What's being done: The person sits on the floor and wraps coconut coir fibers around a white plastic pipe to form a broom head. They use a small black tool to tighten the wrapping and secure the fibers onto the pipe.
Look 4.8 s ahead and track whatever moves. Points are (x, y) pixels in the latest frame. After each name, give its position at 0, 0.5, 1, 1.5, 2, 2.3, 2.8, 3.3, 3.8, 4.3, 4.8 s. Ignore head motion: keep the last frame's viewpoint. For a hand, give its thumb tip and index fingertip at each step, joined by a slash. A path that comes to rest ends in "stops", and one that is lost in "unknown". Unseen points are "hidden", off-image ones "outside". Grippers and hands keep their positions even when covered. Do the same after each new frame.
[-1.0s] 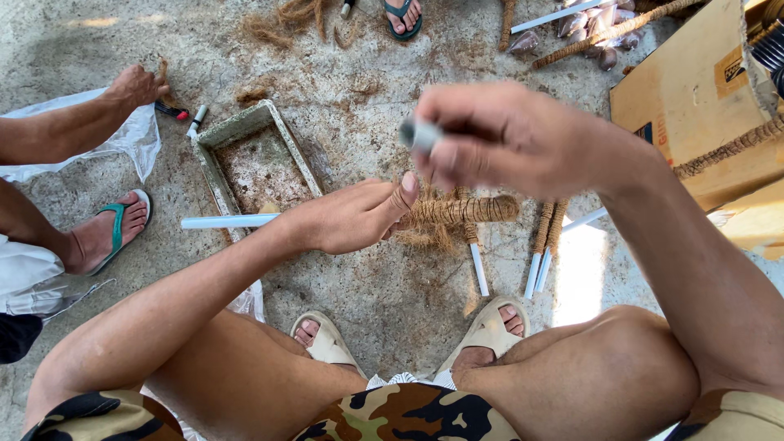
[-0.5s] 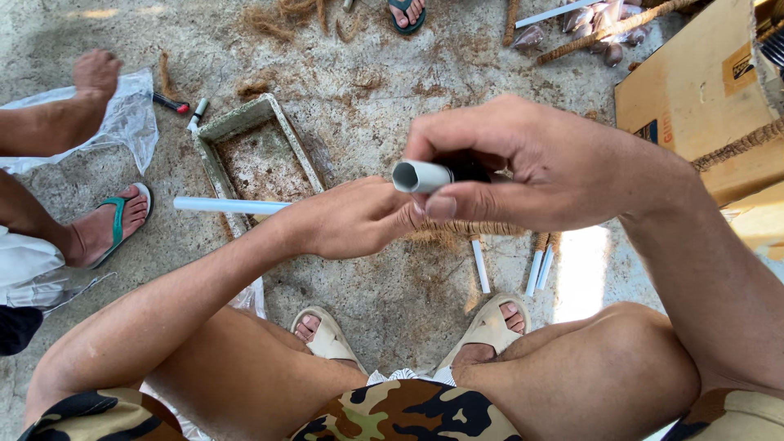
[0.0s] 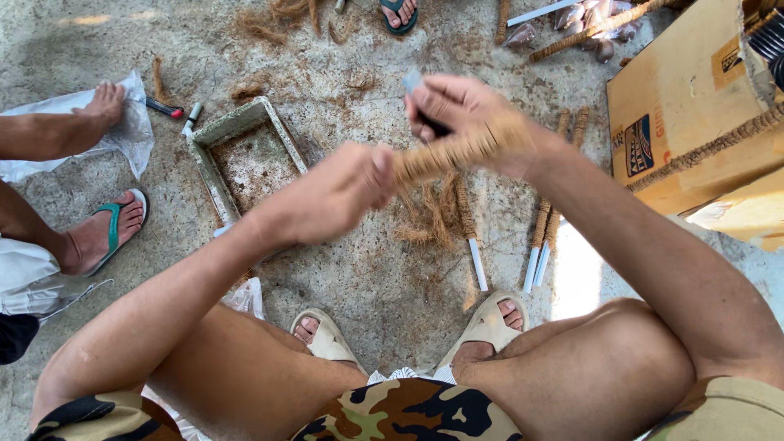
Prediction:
coir-wrapped white plastic pipe: (361, 179) (323, 145) (331, 151) (343, 159) (343, 158) (339, 157) (341, 162) (346, 169) (347, 172) (336, 157) (325, 129)
grey tube spool of black thread: (431, 116) (395, 156) (403, 114) (412, 148) (407, 150) (404, 143) (408, 129) (404, 123) (398, 129) (378, 86) (334, 34)
left hand: (385, 164)/(373, 210) (331, 73)/(337, 140) (351, 95)/(345, 158) (378, 107)/(371, 169) (385, 107)/(400, 147) (385, 107)/(392, 159) (395, 113)/(396, 158) (395, 118)/(385, 172) (396, 121)/(374, 184) (360, 73)/(374, 133) (310, 14)/(358, 75)
right hand: (415, 93)/(412, 126) (382, 169)/(387, 142) (389, 120)/(372, 75) (392, 162)/(388, 139) (387, 172)/(396, 131) (402, 167)/(396, 135) (414, 144)/(415, 121) (425, 117)/(415, 102) (420, 107)/(417, 86) (408, 81)/(419, 69) (339, 103)/(357, 93)

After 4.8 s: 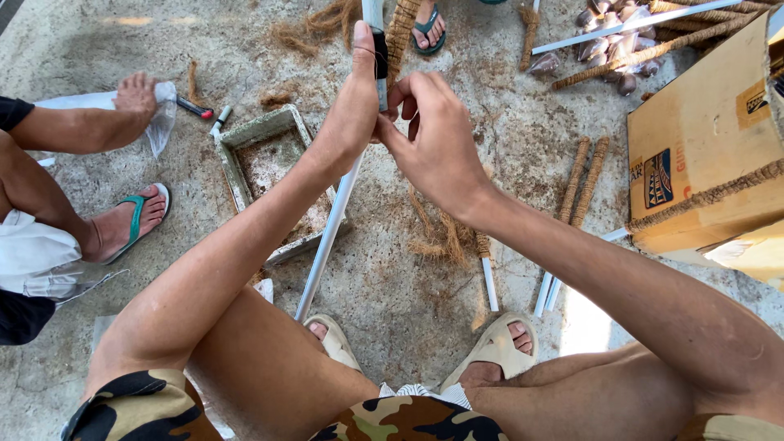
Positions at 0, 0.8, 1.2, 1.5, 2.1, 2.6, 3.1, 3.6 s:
coir-wrapped white plastic pipe: (359, 145) (348, 150) (353, 144) (355, 147) (360, 148) (379, 137) (370, 231) (357, 175)
grey tube spool of black thread: (379, 55) (393, 111) (412, 129) (414, 143) (463, 150) (544, 118) (535, 105) (499, 141)
left hand: (359, 35)/(395, 95) (369, 55)/(376, 121) (372, 69)/(380, 122) (390, 68)/(382, 126) (383, 67)/(375, 126) (352, 58)/(381, 125) (475, 251)/(439, 265) (468, 170)/(431, 179)
right hand: (376, 121)/(395, 113) (411, 159)/(418, 162) (437, 170)/(444, 162) (434, 179)/(438, 167) (434, 148)/(439, 163) (513, 98)/(521, 145) (496, 118)/(497, 156) (455, 136)/(467, 170)

